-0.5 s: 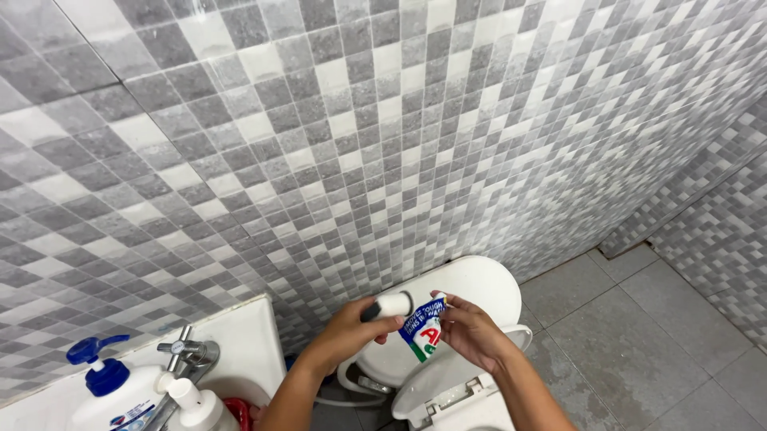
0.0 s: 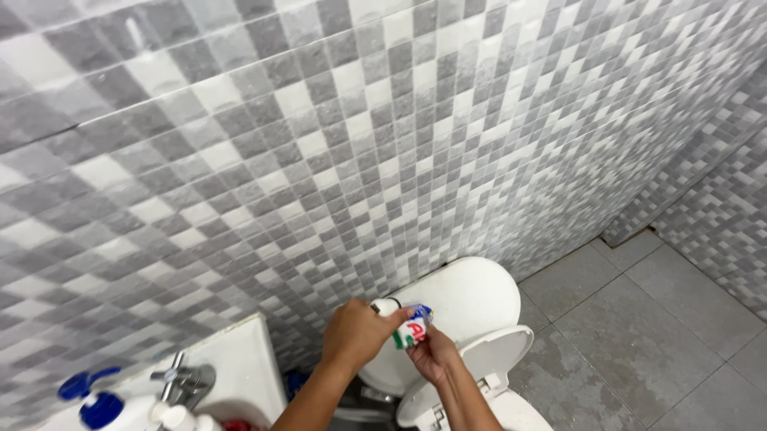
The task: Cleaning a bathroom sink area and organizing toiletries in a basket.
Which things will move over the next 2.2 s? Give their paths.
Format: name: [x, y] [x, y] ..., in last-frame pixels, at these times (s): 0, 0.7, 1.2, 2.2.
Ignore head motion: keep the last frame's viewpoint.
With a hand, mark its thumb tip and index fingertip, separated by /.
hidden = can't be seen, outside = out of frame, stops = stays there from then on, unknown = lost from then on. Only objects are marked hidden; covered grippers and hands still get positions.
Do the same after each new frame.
white bidet sprayer: [385, 308] [357, 299] [389, 317] [330, 365]
blue and green detergent sachet: [412, 327] [391, 306] [400, 327] [419, 318]
left hand: [412, 313]/[379, 329] [377, 309]/[370, 312] [390, 331]/[388, 314] [333, 365]/[318, 361]
right hand: [426, 314]/[413, 316] [399, 313]/[392, 316] [407, 321]/[404, 313] [430, 315]/[430, 305]

